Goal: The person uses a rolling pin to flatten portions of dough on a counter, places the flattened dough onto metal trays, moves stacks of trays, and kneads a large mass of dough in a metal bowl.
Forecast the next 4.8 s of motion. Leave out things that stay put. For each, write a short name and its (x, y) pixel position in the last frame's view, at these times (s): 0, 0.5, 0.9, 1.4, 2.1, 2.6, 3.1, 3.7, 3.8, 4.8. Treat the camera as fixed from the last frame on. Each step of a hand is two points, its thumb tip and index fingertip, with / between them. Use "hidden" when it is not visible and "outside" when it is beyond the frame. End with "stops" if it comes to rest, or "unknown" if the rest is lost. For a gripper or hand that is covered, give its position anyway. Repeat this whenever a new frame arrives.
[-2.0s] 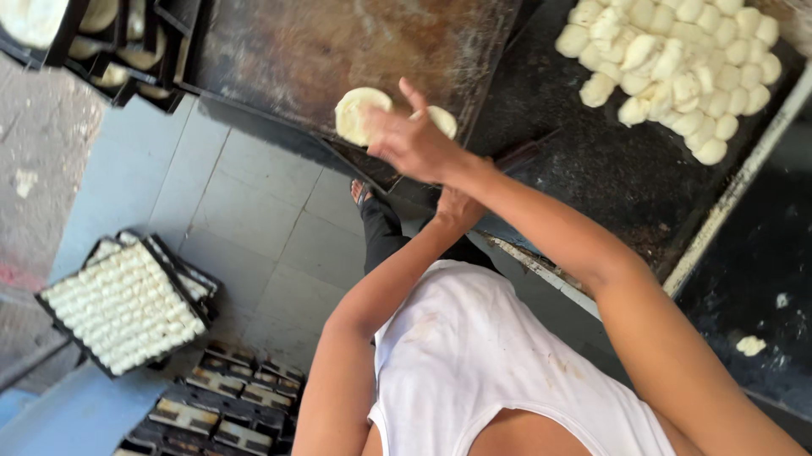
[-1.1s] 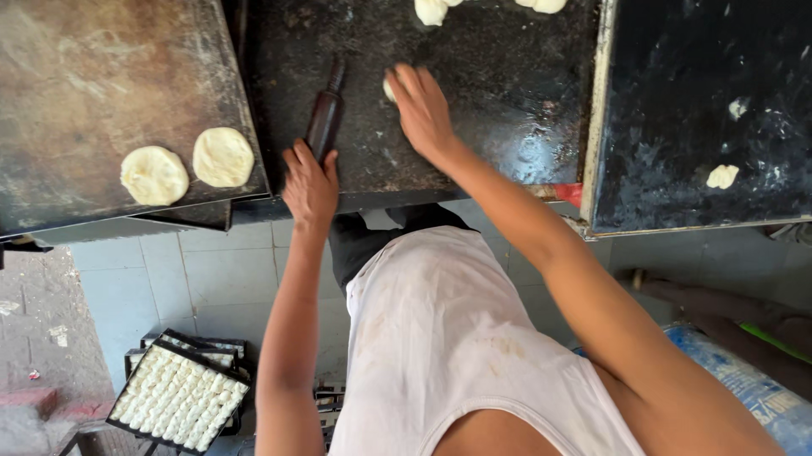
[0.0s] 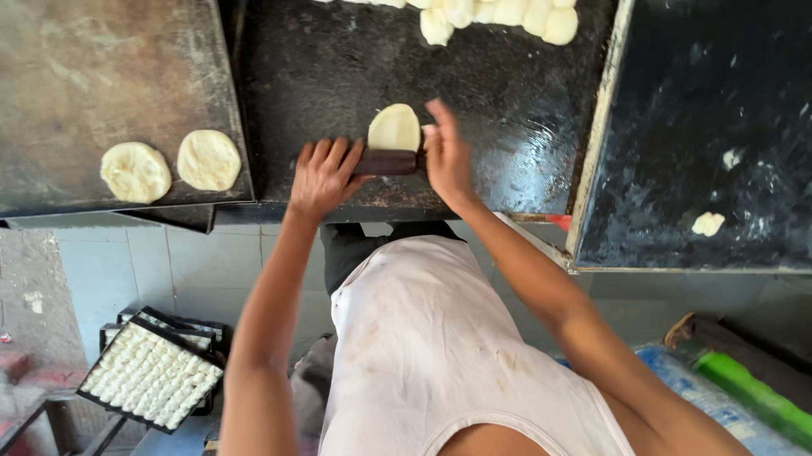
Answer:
dark wooden rolling pin: (378, 162) (353, 148) (335, 137) (326, 136) (314, 131) (309, 130) (340, 110) (377, 137) (365, 155) (340, 125)
dough portion: (395, 132) (213, 183) (58, 162) stops
dough portion: hidden hidden hidden (440, 27) (396, 82) (365, 109) outside stops
left hand: (369, 170)/(351, 137) (331, 169)/(320, 149) (324, 178)/(310, 150) (321, 164)/(294, 140) (315, 159)/(285, 145) (314, 156)/(283, 143) (347, 130)/(317, 113) (374, 144)/(350, 108) (354, 168)/(334, 138) (334, 165)/(314, 135)
right hand: (427, 117)/(431, 97) (199, 179)/(203, 177) (36, 163)/(32, 159) (423, 40)/(425, 14) (401, 106)/(385, 87) (381, 112)/(357, 91) (381, 127)/(383, 114) (410, 96)/(410, 87) (409, 114)/(412, 95) (7, 169)/outside

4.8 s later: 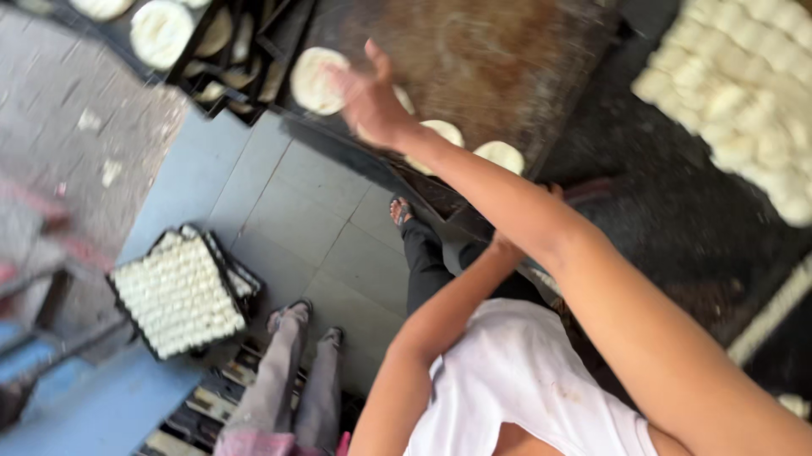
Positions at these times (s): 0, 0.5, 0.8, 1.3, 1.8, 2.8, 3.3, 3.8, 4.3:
dark wooden rolling pin: (581, 193) (578, 192) (572, 188) (573, 179) (572, 179) (620, 192) (569, 185) (576, 187) (572, 193)
dough portion: hidden (753, 154) (710, 170) (654, 192) (635, 170) (622, 200) (604, 221) (526, 100) (526, 100)
left hand: (549, 219)/(551, 188) (556, 210)/(556, 179) (556, 206)/(552, 179) (559, 200)/(552, 174) (554, 202)/(548, 174) (615, 193)/(595, 163) (552, 209)/(541, 185) (550, 209)/(540, 180) (558, 213)/(549, 183)
right hand: (341, 94)/(326, 70) (740, 165)/(765, 148) unknown

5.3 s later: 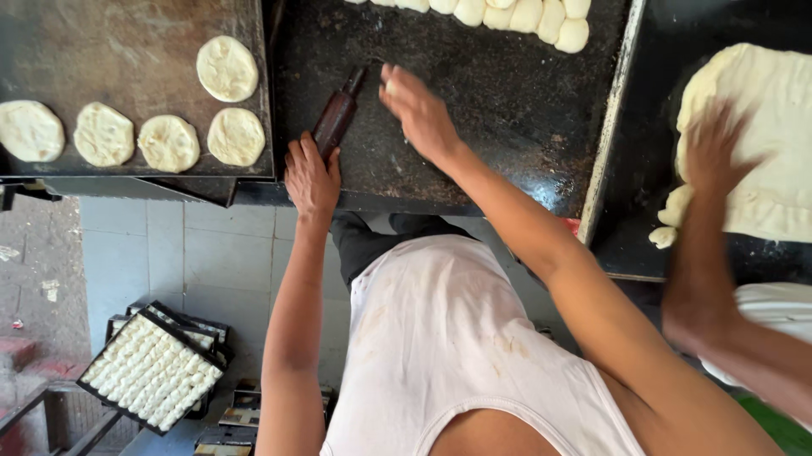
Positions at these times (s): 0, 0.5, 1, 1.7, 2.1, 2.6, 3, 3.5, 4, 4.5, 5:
dark wooden rolling pin: (332, 124) (341, 109) (378, 104) (331, 122) (344, 125) (358, 128) (338, 125) (332, 123) (329, 125) (384, 121) (340, 122)
dough portion: (392, 89) (397, 126) (393, 124) (386, 148) (141, 76) (155, 71) stops
dough portion: hidden hidden hidden hidden hidden hidden hidden (401, 92) (386, 110) (394, 113) (394, 125)
left hand: (336, 150)/(306, 136) (352, 132)/(317, 122) (375, 110)/(341, 95) (335, 147)/(306, 137) (339, 156)/(312, 135) (343, 176)/(338, 158) (332, 152)/(307, 129) (332, 147)/(304, 132) (331, 148)/(301, 133) (379, 132)/(349, 110) (348, 142)/(320, 131)
right hand: (397, 104)/(380, 88) (374, 174)/(385, 133) (400, 54)/(399, 49) (371, 140)/(371, 139) (155, 97)/(168, 93) (206, 94)/(191, 71) unknown

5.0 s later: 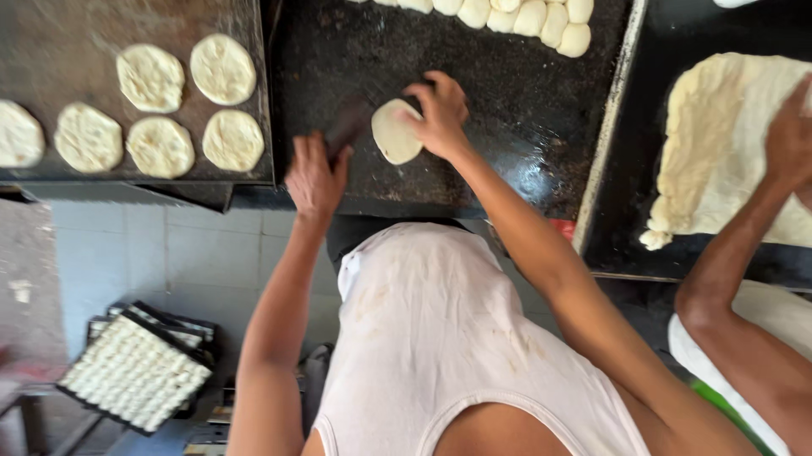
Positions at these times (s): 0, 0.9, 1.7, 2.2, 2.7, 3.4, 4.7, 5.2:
dark wooden rolling pin: (343, 127) hidden (335, 115) (333, 116) (333, 113) (390, 108) hidden hidden
dough portion: (397, 130) (60, 58) stops
dough portion: hidden hidden hidden (400, 65) (385, 82) outside stops
left hand: (350, 148)/(322, 136) (350, 167)/(345, 147) (334, 141)/(306, 123) (331, 141)/(302, 124) (332, 141)/(302, 123) (388, 115)/(354, 91) (352, 157)/(351, 130) (345, 165)/(335, 149)
right hand: (401, 115)/(414, 94) (71, 55)/(60, 44) unknown

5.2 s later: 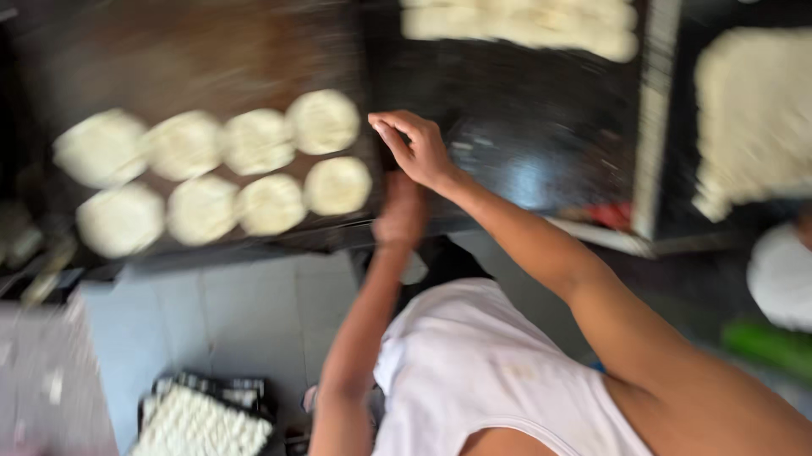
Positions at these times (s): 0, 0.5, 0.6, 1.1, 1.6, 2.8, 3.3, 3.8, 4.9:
dark wooden rolling pin: hidden (421, 150) (419, 147) (419, 147) (453, 128) (423, 150) (423, 149) (422, 142) (456, 127)
dough portion: hidden outside (517, 56) (470, 128) (488, 137) (322, 74) (299, 41) stops
dough portion: hidden hidden hidden hidden hidden hidden hidden (496, 48) (530, 125)
left hand: (423, 192)/(410, 178) (424, 170)/(397, 162) (423, 168)/(396, 162) (423, 170)/(395, 163) (458, 146)/(430, 134) (422, 176)/(397, 153) (418, 177)/(399, 150) (422, 167)/(399, 145) (449, 142)/(425, 122)
right hand: (377, 118)/(370, 105) (530, 25)/outside (523, 76)/(517, 52) (484, 126)/(461, 121) (491, 118)/(491, 110) (338, 67)/(336, 67) (347, 83)/(350, 76) (490, 57)/(493, 49) (496, 124)/(491, 104)

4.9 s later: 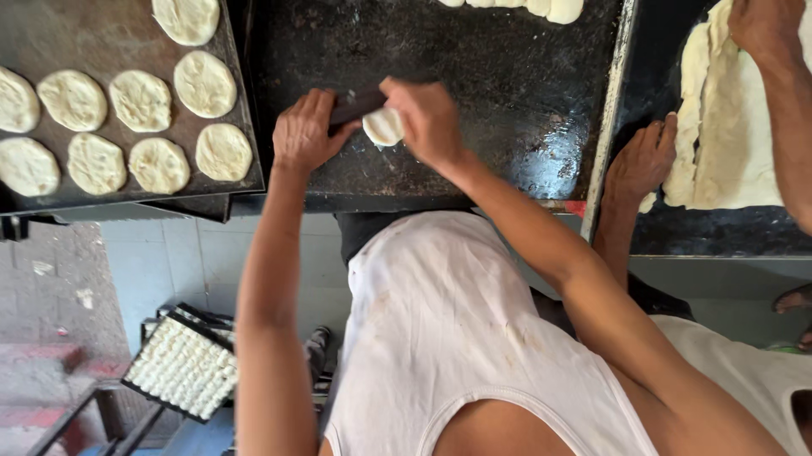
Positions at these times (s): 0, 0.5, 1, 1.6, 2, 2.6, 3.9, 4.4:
dark wooden rolling pin: (355, 105) (376, 140) (323, 122) (341, 106) (326, 109) (318, 104) (323, 106) hidden
dough portion: (384, 124) (384, 124) (228, 116) (109, 16) (109, 16) (109, 16) hidden hidden
dough portion: hidden hidden hidden hidden outside (382, 97) (373, 134) hidden
left hand: (357, 121)/(329, 97) (367, 149)/(345, 114) (328, 146)/(299, 126) (332, 152)/(315, 125) (326, 138)/(300, 115) (324, 136)/(292, 119) (324, 135)/(295, 114) (352, 163)/(345, 138)
right hand: (392, 106)/(389, 82) (411, 93)/(415, 71) (243, 89)/(243, 89) (191, 39)/(181, 31) (387, 26)/(375, 6) (387, 113)/(367, 83) (348, 135)/(349, 127) (89, 54)/(103, 40)

